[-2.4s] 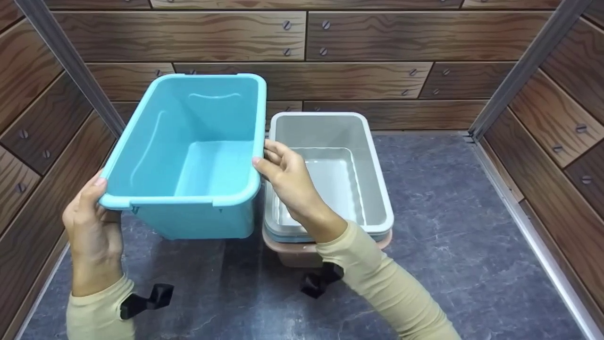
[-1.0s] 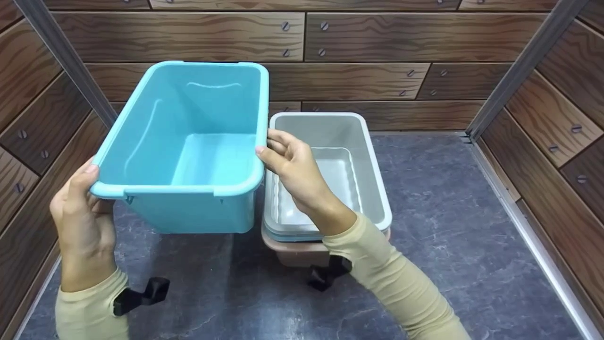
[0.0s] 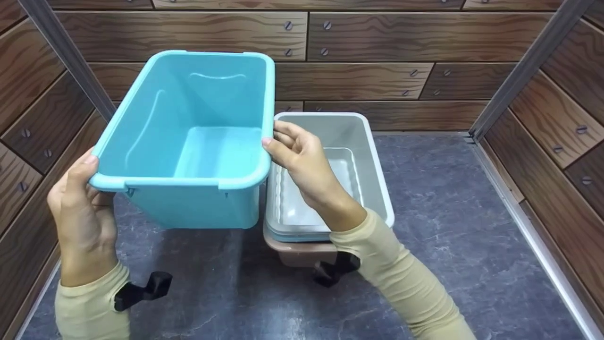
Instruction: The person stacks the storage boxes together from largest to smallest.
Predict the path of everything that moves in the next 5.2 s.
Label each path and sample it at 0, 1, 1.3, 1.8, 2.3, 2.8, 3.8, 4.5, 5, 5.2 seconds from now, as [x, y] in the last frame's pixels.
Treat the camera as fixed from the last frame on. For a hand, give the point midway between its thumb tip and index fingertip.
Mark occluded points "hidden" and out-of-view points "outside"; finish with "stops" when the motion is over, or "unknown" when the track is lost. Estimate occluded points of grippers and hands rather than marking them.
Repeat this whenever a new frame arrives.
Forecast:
turquoise plastic storage box: [192, 135] [196, 131] [198, 130] [201, 126] [208, 124] [213, 123] [228, 125] [239, 126] [245, 126] [246, 123]
left hand: [117, 156] [116, 153] [114, 152] [117, 149] [126, 145] [132, 144] [147, 143] [156, 144] [165, 146] [168, 147]
right hand: [274, 138] [279, 133] [283, 131] [287, 127] [295, 125] [301, 124] [313, 123] [325, 123] [331, 123] [332, 123]

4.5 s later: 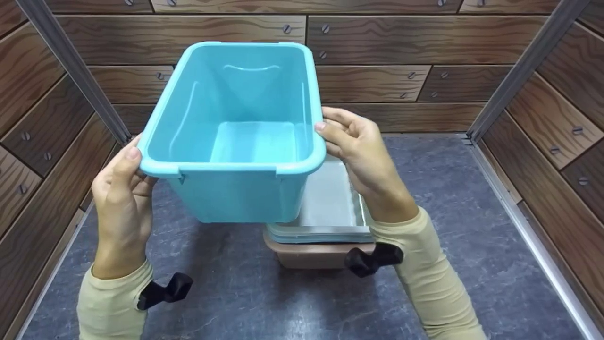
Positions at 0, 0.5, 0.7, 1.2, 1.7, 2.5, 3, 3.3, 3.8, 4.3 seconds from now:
turquoise plastic storage box: [239, 127] [245, 127] [246, 125] [253, 132] [257, 136] [257, 135] [257, 135] [262, 134] [272, 132] [278, 132]
left hand: [156, 146] [165, 148] [168, 149] [175, 150] [183, 155] [185, 149] [190, 136] [195, 135] [203, 136] [210, 135]
right hand: [324, 125] [330, 125] [331, 125] [339, 128] [338, 134] [337, 121] [339, 119] [342, 119] [350, 118] [357, 117]

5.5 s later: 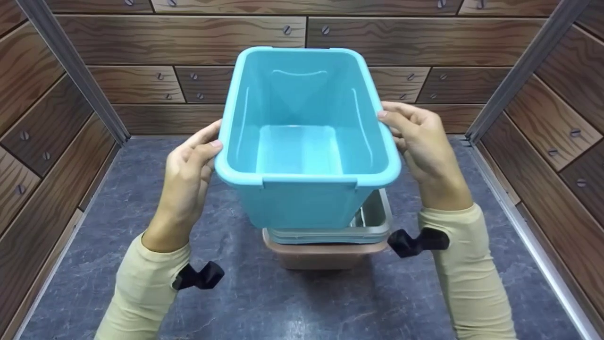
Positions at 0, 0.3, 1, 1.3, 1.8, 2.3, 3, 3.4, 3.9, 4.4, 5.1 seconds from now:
turquoise plastic storage box: [305, 134] [312, 135] [322, 133] [325, 135] [331, 135] [334, 135] [335, 138] [335, 142] [334, 145] [335, 148] [333, 153]
left hand: [233, 139] [240, 139] [250, 139] [253, 139] [261, 139] [265, 139] [270, 142] [271, 146] [272, 150] [273, 154] [274, 160]
right hand: [381, 117] [386, 117] [396, 116] [399, 116] [403, 116] [405, 117] [402, 121] [400, 125] [399, 129] [398, 133] [395, 139]

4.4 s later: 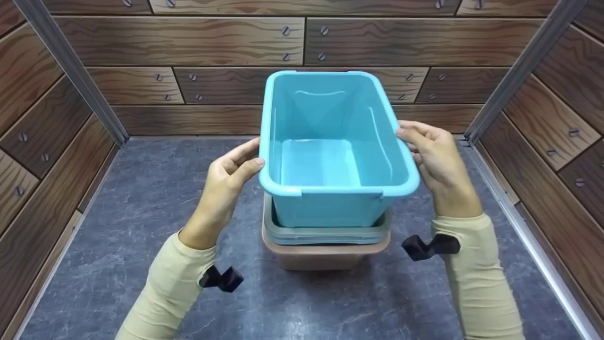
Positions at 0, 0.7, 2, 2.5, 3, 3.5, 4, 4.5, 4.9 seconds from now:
turquoise plastic storage box: [334, 148] [332, 154] [333, 159] [333, 161] [331, 162] stops
left hand: [272, 154] [273, 161] [277, 170] [277, 172] [277, 174] [278, 176] [279, 178] stops
right hand: [397, 134] [394, 140] [392, 148] [391, 150] [391, 153] [391, 156] [389, 157] stops

